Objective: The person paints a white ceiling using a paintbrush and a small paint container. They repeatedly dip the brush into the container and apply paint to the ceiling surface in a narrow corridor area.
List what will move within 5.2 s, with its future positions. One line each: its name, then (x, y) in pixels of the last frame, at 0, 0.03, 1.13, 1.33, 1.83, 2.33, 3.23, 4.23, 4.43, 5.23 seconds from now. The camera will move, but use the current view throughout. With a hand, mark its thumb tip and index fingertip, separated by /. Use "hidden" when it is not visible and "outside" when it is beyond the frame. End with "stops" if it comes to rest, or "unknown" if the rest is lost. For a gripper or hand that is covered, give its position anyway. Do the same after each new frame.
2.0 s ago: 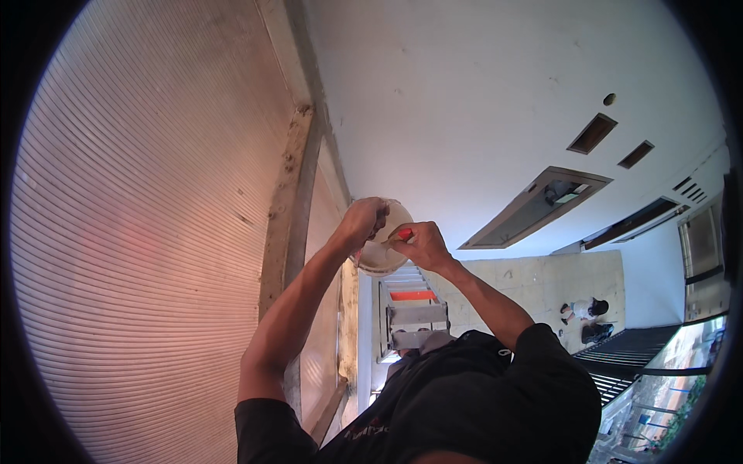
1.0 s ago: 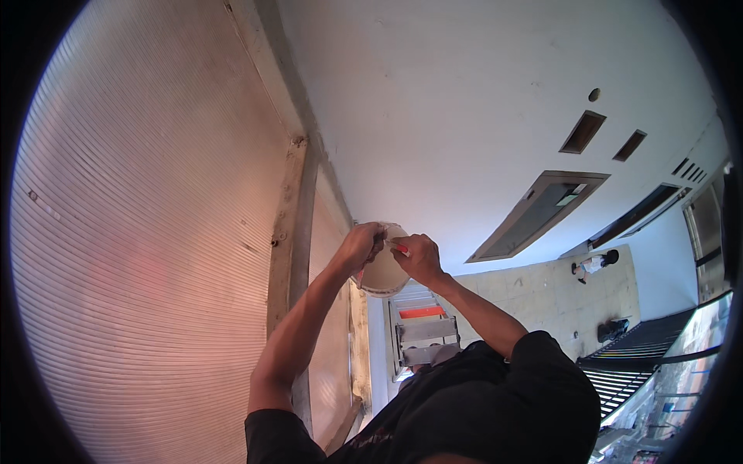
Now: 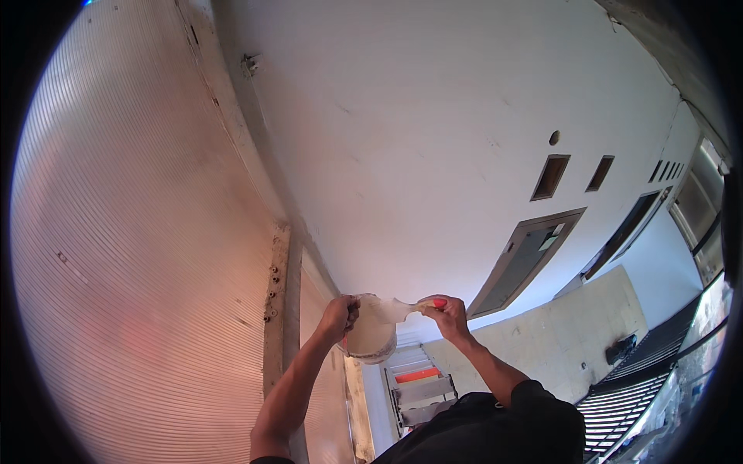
paintbrush with red-tipped handle: (412, 307) (419, 300) (490, 127) (422, 125) (461, 116) (432, 123) (487, 165) (375, 324) (375, 329) (374, 336)
left hand: (353, 298)/(356, 307) (352, 298)/(354, 306) (355, 298)/(357, 308) (354, 297)/(358, 305) (349, 297)/(350, 306) (351, 296)/(354, 304) (352, 298)/(356, 308) (366, 308)/(370, 317) (368, 307)/(375, 315) (367, 303)/(372, 311)
right hand: (419, 308)/(416, 303) (429, 302)/(425, 297) (491, 133)/(495, 129) (421, 133)/(427, 127) (468, 120)/(470, 118) (427, 132)/(432, 130) (499, 172)/(496, 170) (379, 328)/(381, 324) (376, 335)/(378, 329) (379, 335)/(380, 331)

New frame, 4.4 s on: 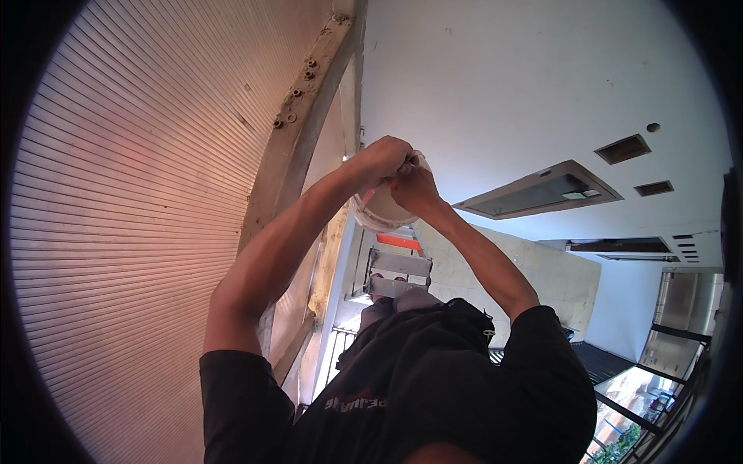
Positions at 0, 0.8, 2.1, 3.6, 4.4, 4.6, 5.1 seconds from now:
small white paint bucket: (388, 195) (388, 190) (395, 186) (391, 182) (399, 183) (394, 181) (399, 184)
paintbrush with red-tipped handle: (396, 180) (395, 189) (414, 174) (527, 105) (601, 74) (525, 19) (613, 85)
left hand: (411, 153)/(415, 167) (411, 147)/(413, 159) (409, 146)/(410, 159) (395, 142)/(395, 153) (403, 142)/(401, 153) (393, 140)/(394, 151) (393, 138)/(394, 149)
right hand: (394, 188)/(398, 182) (403, 190)/(404, 186) (411, 179)/(413, 169) (545, 125)/(540, 117) (597, 79)/(603, 80) (517, 22)/(528, 19) (616, 95)/(617, 95)

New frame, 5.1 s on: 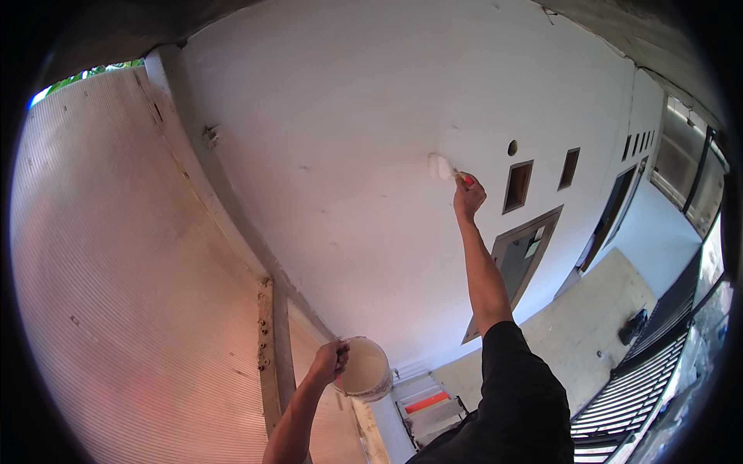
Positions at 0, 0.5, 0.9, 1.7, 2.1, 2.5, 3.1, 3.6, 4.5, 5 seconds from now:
paintbrush with red-tipped handle: (453, 172) (349, 206) (391, 188) (389, 331) (369, 361) (366, 353) (365, 363) (367, 350) (367, 352) (365, 371)
left hand: (342, 343)/(345, 349) (344, 341)/(348, 348) (344, 340)/(349, 348) (345, 344)/(352, 352) stops
right hand: (459, 176)/(461, 173) (348, 216)/(352, 208) (398, 191)/(400, 187) (401, 320)/(400, 322) (372, 361)/(370, 361) (365, 361)/(365, 361) (367, 368)/(366, 361) (370, 356)/(369, 352) (370, 359)/(369, 353) (368, 368)/(369, 366)

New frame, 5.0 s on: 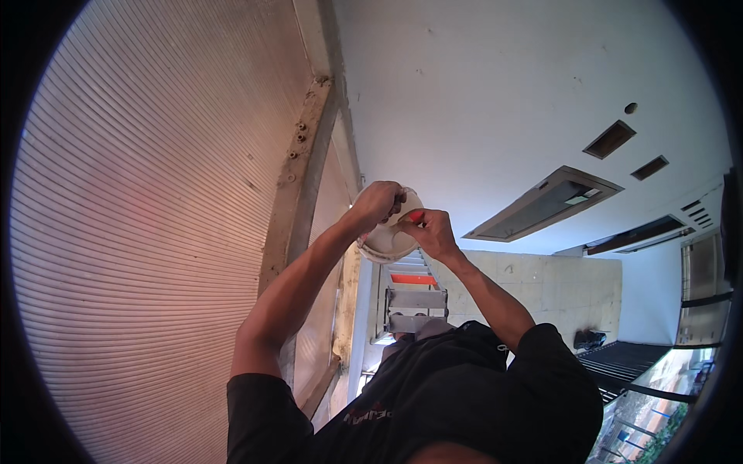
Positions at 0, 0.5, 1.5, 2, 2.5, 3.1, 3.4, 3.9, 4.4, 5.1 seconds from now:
paintbrush with red-tipped handle: (396, 227) (442, 216) (382, 41) (435, 51) (413, 46) (433, 53) (395, 59) (414, 73) (450, 104) (380, 63)
right hand: (402, 226)/(402, 223) (459, 221)/(457, 215) (394, 46)/(392, 42) (438, 56)/(440, 52) (419, 51)/(422, 47) (449, 62)/(447, 61) (407, 63)/(405, 61) (437, 77)/(433, 79) (484, 114)/(474, 110) (395, 70)/(394, 63)

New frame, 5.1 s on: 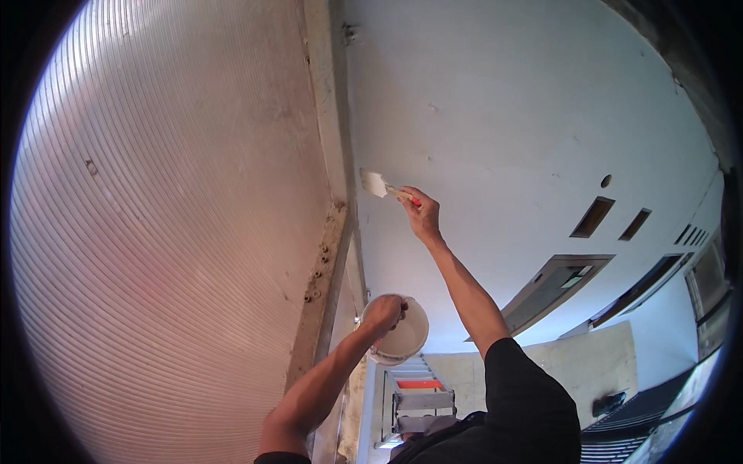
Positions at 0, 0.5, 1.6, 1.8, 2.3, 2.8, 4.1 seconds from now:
paintbrush with red-tipped handle: (389, 189) (436, 185) (425, 184) (425, 190) (421, 187) (456, 190) (406, 316)
right hand: (401, 196)/(401, 189) (447, 195)/(447, 186) (429, 197)/(433, 186) (427, 205)/(431, 193) (429, 200)/(431, 190) (450, 208)/(457, 196) (409, 323)/(410, 323)

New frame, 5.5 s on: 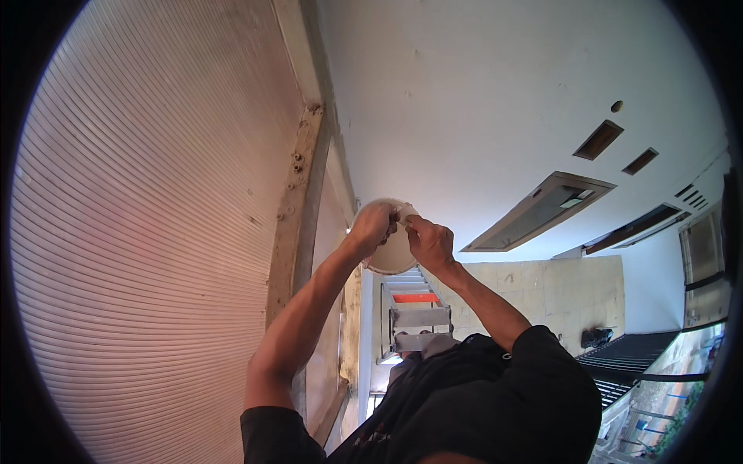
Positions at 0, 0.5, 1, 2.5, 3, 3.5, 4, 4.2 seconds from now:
paintbrush with red-tipped handle: (405, 220) (396, 243) (400, 232) (426, 234) (397, 116) (369, 98) (475, 109) (486, 113)
right hand: (411, 230)/(410, 222) (400, 243)/(399, 238) (406, 238)/(406, 232) (445, 237)/(443, 229) (415, 128)/(414, 120) (383, 105)/(383, 98) (483, 123)/(485, 116) (483, 126)/(490, 120)

